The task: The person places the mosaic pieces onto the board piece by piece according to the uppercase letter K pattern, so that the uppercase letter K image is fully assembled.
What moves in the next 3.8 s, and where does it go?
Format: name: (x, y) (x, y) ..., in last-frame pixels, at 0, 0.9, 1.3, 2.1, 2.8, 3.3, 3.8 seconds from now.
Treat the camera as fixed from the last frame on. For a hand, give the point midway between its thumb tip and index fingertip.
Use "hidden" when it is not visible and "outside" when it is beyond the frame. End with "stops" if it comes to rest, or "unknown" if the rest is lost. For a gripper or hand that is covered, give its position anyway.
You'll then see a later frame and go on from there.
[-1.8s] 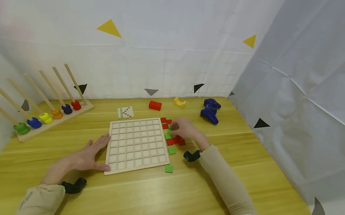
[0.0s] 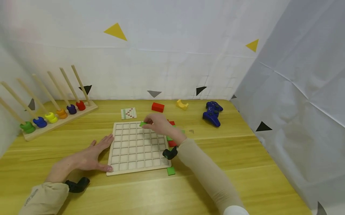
green square mosaic tile: (142, 124) (125, 126) stops
right hand: (147, 126) (130, 125) (130, 127) (129, 126) (129, 125) (133, 124) (160, 122)

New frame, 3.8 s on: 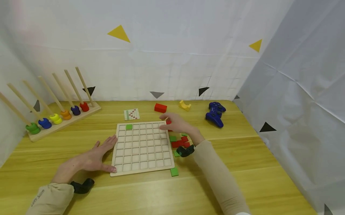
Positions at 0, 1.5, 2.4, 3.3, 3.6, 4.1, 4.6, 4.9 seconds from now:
green square mosaic tile: hidden (176, 129) (176, 131) (175, 129) (174, 127) (156, 129) (135, 132) (130, 132)
right hand: (162, 123) (180, 130) (181, 133) (181, 130) (179, 128) (161, 130) (140, 133) (134, 132)

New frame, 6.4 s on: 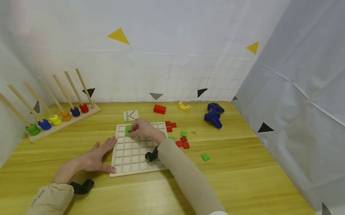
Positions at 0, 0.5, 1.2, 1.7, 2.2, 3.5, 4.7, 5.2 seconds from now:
green square mosaic tile: (183, 134) (183, 134) (183, 134) (183, 134) (183, 133) (184, 133) (184, 131) (177, 128)
right hand: (132, 134) (133, 132) (167, 126) (186, 129) (187, 133) (189, 135) (189, 133) (182, 129)

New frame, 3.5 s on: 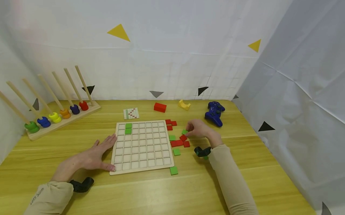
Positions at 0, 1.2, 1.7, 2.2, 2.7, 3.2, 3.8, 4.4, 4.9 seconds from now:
green square mosaic tile: (185, 132) (184, 130) (177, 127) (160, 126) (138, 130) (127, 134) (128, 137) stops
right hand: (190, 133) (189, 132) (183, 128) (165, 128) (144, 131) (132, 134) (133, 138) stops

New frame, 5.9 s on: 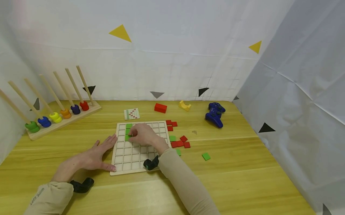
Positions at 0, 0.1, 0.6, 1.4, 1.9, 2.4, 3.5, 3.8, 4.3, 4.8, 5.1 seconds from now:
green square mosaic tile: (174, 172) (174, 172) (174, 172) (174, 172) (179, 170) (183, 156) (183, 151) stops
right hand: (132, 138) (132, 138) (134, 136) (175, 158) (181, 162) (186, 153) stops

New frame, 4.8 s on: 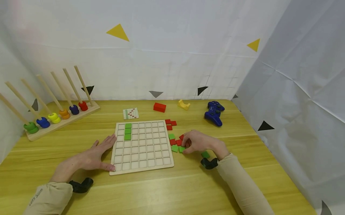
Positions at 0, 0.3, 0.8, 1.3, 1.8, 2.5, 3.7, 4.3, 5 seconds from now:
green square mosaic tile: (182, 149) (181, 149) (182, 147) (165, 138) (135, 138) (128, 144) stops
right hand: (186, 151) (186, 150) (187, 149) (170, 140) (140, 140) (132, 145) (131, 145) (132, 144) (133, 135)

